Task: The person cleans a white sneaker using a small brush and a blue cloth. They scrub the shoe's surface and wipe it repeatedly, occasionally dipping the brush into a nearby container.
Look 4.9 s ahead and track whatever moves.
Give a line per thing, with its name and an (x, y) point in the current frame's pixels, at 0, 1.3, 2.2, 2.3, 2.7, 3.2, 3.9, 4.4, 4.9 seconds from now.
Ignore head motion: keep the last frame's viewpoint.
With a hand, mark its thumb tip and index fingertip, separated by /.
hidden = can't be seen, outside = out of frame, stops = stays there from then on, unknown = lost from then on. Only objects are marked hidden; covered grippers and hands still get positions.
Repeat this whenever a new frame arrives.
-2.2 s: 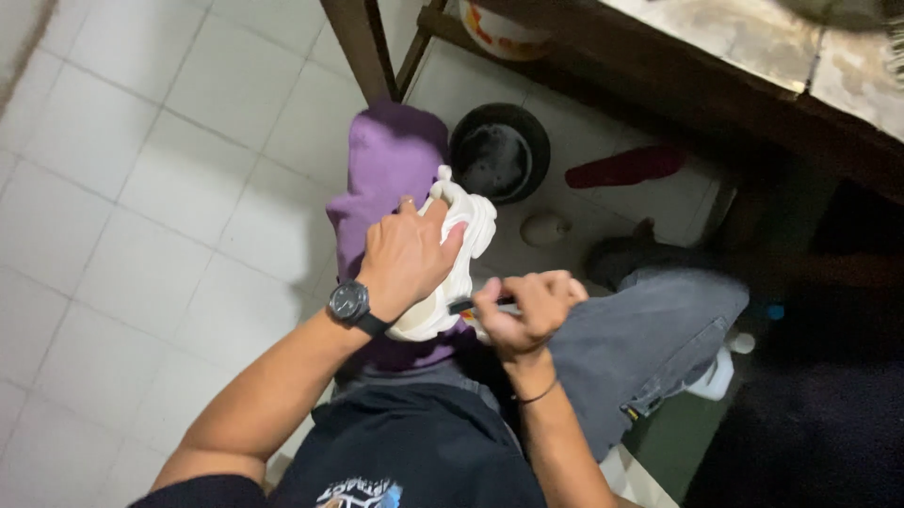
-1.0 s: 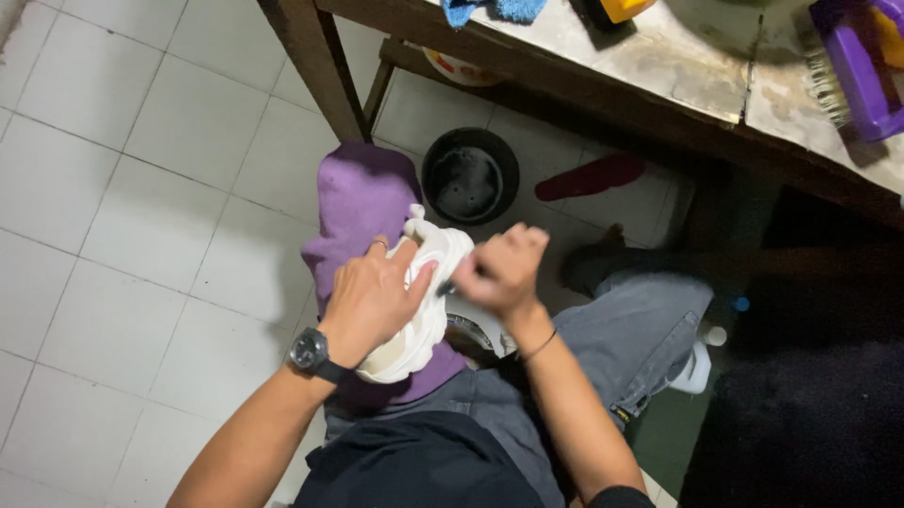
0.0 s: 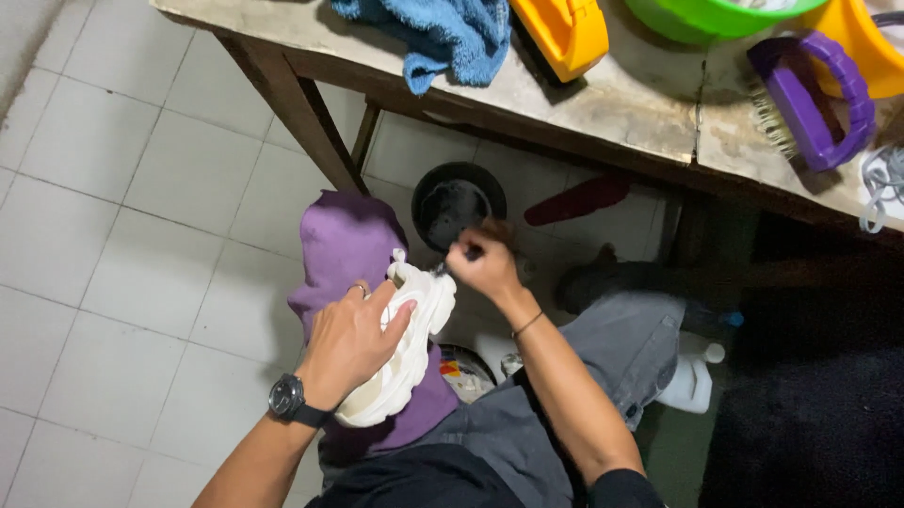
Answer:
white sneaker: (398, 343) (396, 341) (348, 338) (343, 339) (339, 351) (340, 347) (367, 317) (366, 319) (352, 346)
small black toothbrush: (460, 258) (498, 257) outside stops
crumpled blue terry cloth: (431, 34) (431, 34) outside outside (364, 264) (389, 260) (361, 378) (411, 334) (437, 275)
left hand: (410, 308)/(387, 308) (408, 303)/(380, 309) (336, 310)/(327, 302) (329, 310)/(322, 298) (327, 298)/(324, 298) (342, 290)/(340, 296) (372, 284)/(360, 290) (381, 285)/(367, 292) (349, 319)/(341, 318)
right hand: (457, 244)/(464, 252) (502, 254)/(510, 272) (409, 19)/outside outside (341, 300)/(352, 276) (384, 292)/(384, 277) (363, 386)/(360, 388) (377, 384)/(380, 368) (438, 286)/(435, 281)

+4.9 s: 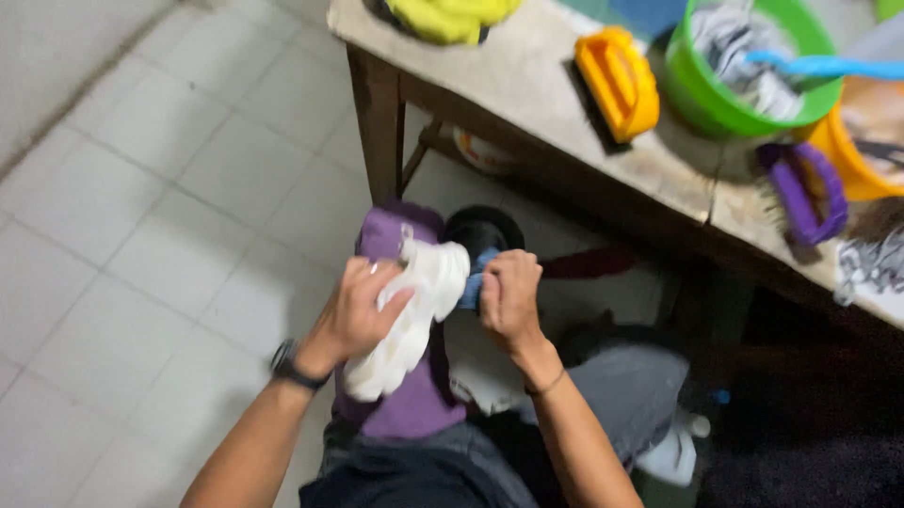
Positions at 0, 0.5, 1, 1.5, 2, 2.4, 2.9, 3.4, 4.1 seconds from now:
white sneaker: (407, 317) (408, 259) (427, 242) (472, 277) (461, 284) (462, 285) (469, 290) (472, 296) (473, 305)
small black toothbrush: outside outside (883, 158) outside (577, 293) (557, 298) (541, 319) (504, 356) (517, 325)
crumpled blue terry cloth: (480, 279) (607, 91) stops
left hand: (412, 292)/(401, 293) (394, 295)/(412, 276) (462, 280)/(419, 250) (513, 325)/(503, 254) (521, 330)/(517, 264) (527, 337)/(524, 272) (530, 352)/(526, 288) (510, 370)/(521, 313) (505, 383)/(515, 322)
right hand: (489, 281)/(484, 279) (774, 22)/outside outside outside (603, 294)/(596, 292) (570, 274)/(583, 300) (561, 290)/(569, 313) (515, 323)/(535, 338) (527, 299)/(543, 313)

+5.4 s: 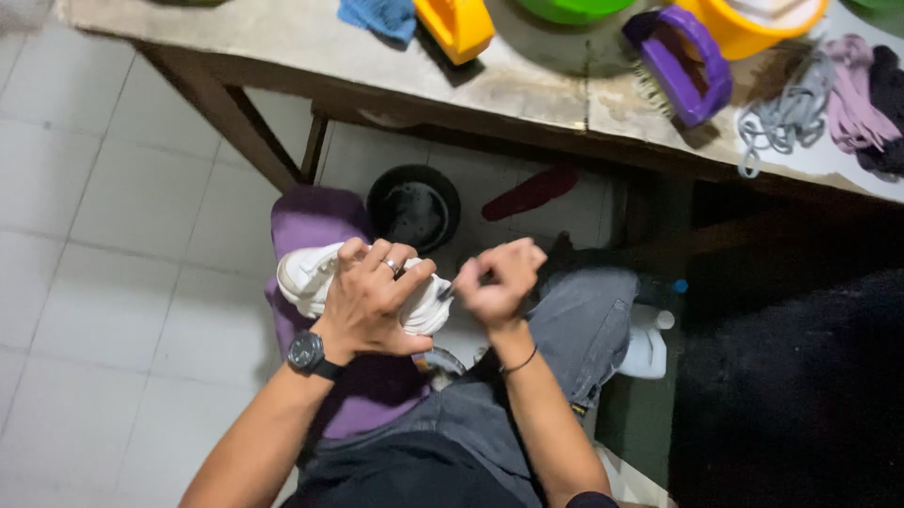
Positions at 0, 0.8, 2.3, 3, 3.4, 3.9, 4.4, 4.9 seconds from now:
white sneaker: (364, 286) (370, 276) (379, 282) (372, 291) (367, 307) (359, 303) (363, 299) (373, 289)
small black toothbrush: (469, 285) (473, 298) (469, 291) (465, 303) (457, 308) (443, 309) (452, 286) (484, 286)
left hand: (447, 333)/(433, 269) (447, 310)/(423, 243) (442, 317)/(402, 254) (434, 364)/(409, 292) (425, 387)/(415, 321) (406, 386)/(409, 313) (414, 378)/(413, 300) (456, 335)/(440, 262)
right hand: (469, 261)/(480, 281) (471, 275)/(488, 300) (462, 265)/(478, 289) (451, 276)/(472, 297) (440, 289)/(465, 301) (421, 298)/(447, 307) (433, 270)/(451, 283) (478, 263)/(493, 282)

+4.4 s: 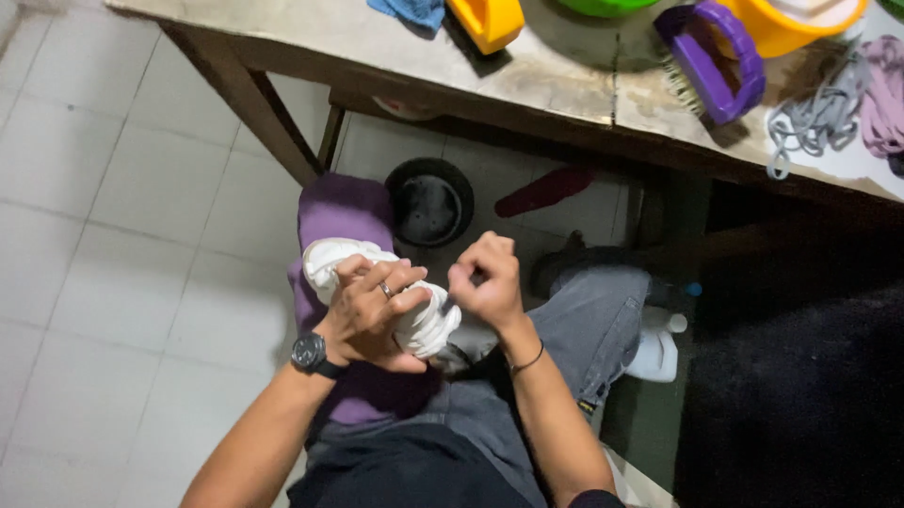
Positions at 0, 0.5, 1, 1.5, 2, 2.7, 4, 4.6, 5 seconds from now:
white sneaker: (381, 294) (390, 283) (392, 272) (394, 265) (402, 254) (410, 251) (308, 279) (262, 257) (331, 273)
small black toothbrush: (469, 282) (500, 282) (514, 278) (497, 286) (530, 260) (540, 239) (632, 110) stops
crumpled blue terry cloth: (410, 13) (410, 13) (410, 13) (410, 13) (410, 13) (410, 13) (410, 13) (320, 250) (381, 217)
left hand: (430, 373)/(430, 295) (472, 331)/(457, 258) (482, 296)/(467, 227) (474, 293)/(467, 217) (487, 271)/(464, 202) (487, 282)/(456, 198) (361, 322)/(288, 223) (344, 267)/(268, 193) (400, 294)/(334, 218)
right hand: (449, 267)/(467, 279) (495, 260)/(510, 279) (509, 257)/(520, 280) (499, 264)/(510, 285) (529, 242)/(539, 265) (535, 223)/(550, 246) (518, 27)/(525, 8) (285, 286)/(302, 288) (380, 235)/(394, 232)

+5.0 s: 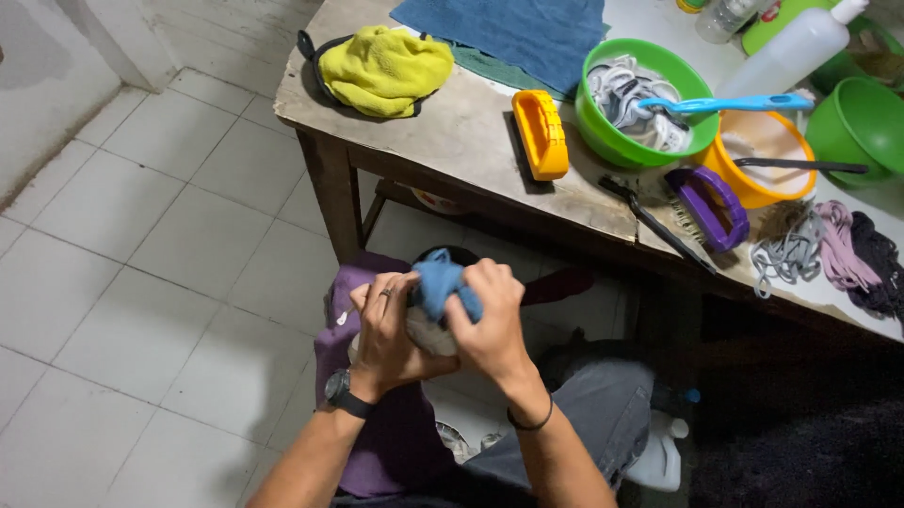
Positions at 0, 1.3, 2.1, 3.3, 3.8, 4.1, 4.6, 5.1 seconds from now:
white sneaker: (412, 325) (385, 387) (377, 344) (427, 333) (422, 321) (423, 316) stops
small black toothbrush: (657, 223) (657, 223) hidden (496, 367) (533, 311) (507, 324) (490, 325) (501, 310)
crumpled blue terry cloth: (445, 285) (451, 337) (460, 116) stops
left hand: (465, 349)/(424, 280) (407, 434)/(370, 356) (387, 337)/(377, 291) (467, 383)/(471, 329) (452, 361)/(461, 316) (449, 356)/(457, 311) (462, 352)/(455, 300) (457, 347)/(455, 301)
right hand: (451, 299)/(462, 298) (445, 334)/(449, 343) (634, 167)/(636, 157) (478, 344)/(503, 364) (531, 294)/(538, 317) (510, 300)/(512, 330) (492, 299)/(500, 323) (501, 289)/(509, 314)

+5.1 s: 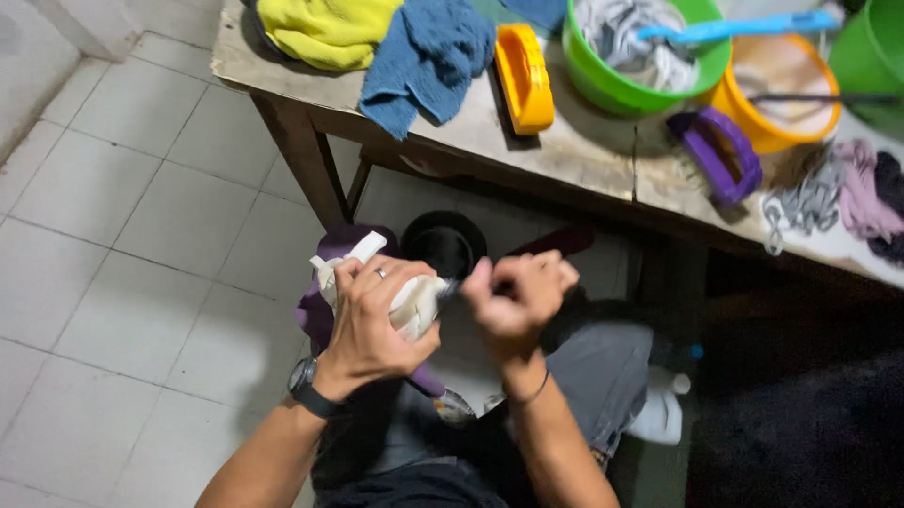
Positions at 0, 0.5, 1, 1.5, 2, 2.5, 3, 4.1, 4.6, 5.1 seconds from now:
white sneaker: (393, 294) (400, 299) (406, 303) (405, 302) (382, 284) (356, 272) (359, 274) (380, 296) (387, 312) (392, 313)
small black toothbrush: (480, 288) (453, 331) (493, 303) (487, 305) (438, 296) (437, 248) (420, 261) (453, 287) (446, 312) (460, 317)
left hand: (437, 327)/(433, 278) (453, 333)/(446, 289) (465, 337)/(451, 292) (458, 340)/(451, 291) (415, 326)/(411, 260) (386, 309)/(383, 246) (388, 309)/(383, 247) (412, 335)/(408, 277) (425, 354)/(419, 292) (440, 352)/(436, 298)
right hand: (483, 263)/(492, 290) (456, 304)/(473, 327) (497, 273)/(508, 296) (494, 275)/(506, 301) (438, 272)/(452, 299) (438, 225)/(449, 245) (428, 230)/(435, 256) (452, 256)/(467, 283) (440, 283)/(461, 306) (463, 284)/(478, 309)

